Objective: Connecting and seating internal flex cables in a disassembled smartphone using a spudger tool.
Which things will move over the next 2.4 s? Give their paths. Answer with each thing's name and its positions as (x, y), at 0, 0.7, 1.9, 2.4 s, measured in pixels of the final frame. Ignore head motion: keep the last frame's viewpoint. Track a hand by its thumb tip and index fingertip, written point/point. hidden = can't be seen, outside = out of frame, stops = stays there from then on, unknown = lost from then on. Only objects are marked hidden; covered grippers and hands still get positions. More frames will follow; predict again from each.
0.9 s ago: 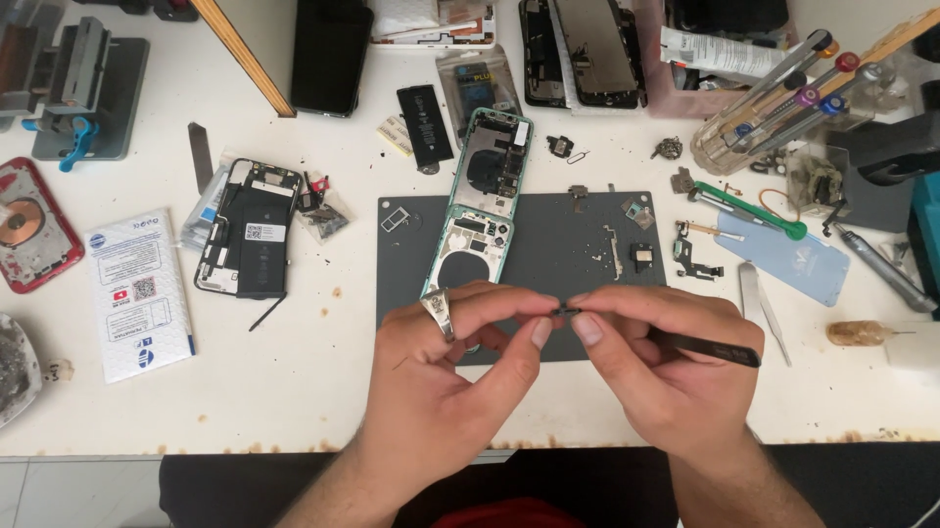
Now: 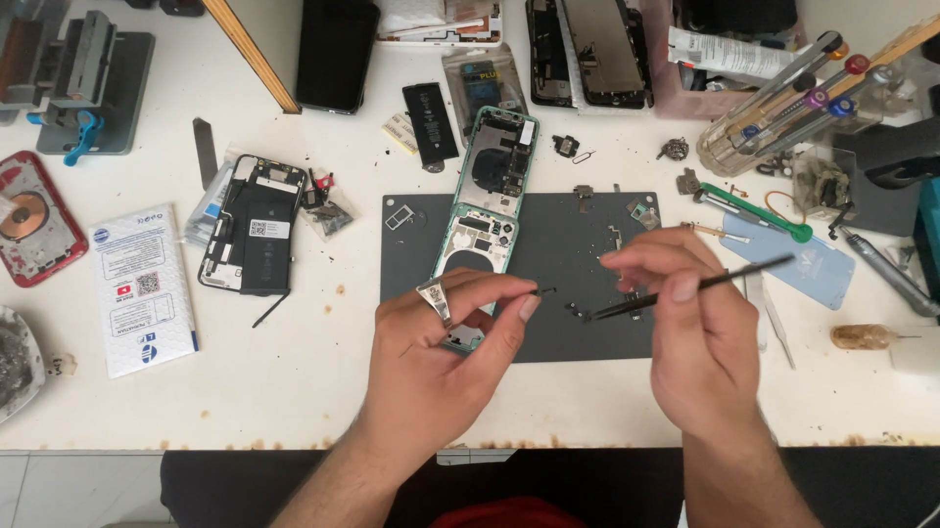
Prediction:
black tweezers: (699, 285) (596, 274) (615, 353) (628, 344)
small black flex cable part: (545, 290) (518, 288) stops
left hand: (529, 306)/(536, 292) (505, 295)/(514, 286) stops
right hand: (682, 272)/(611, 262) (560, 272)/(555, 264) (570, 342)/(578, 318) (587, 348)/(585, 314)

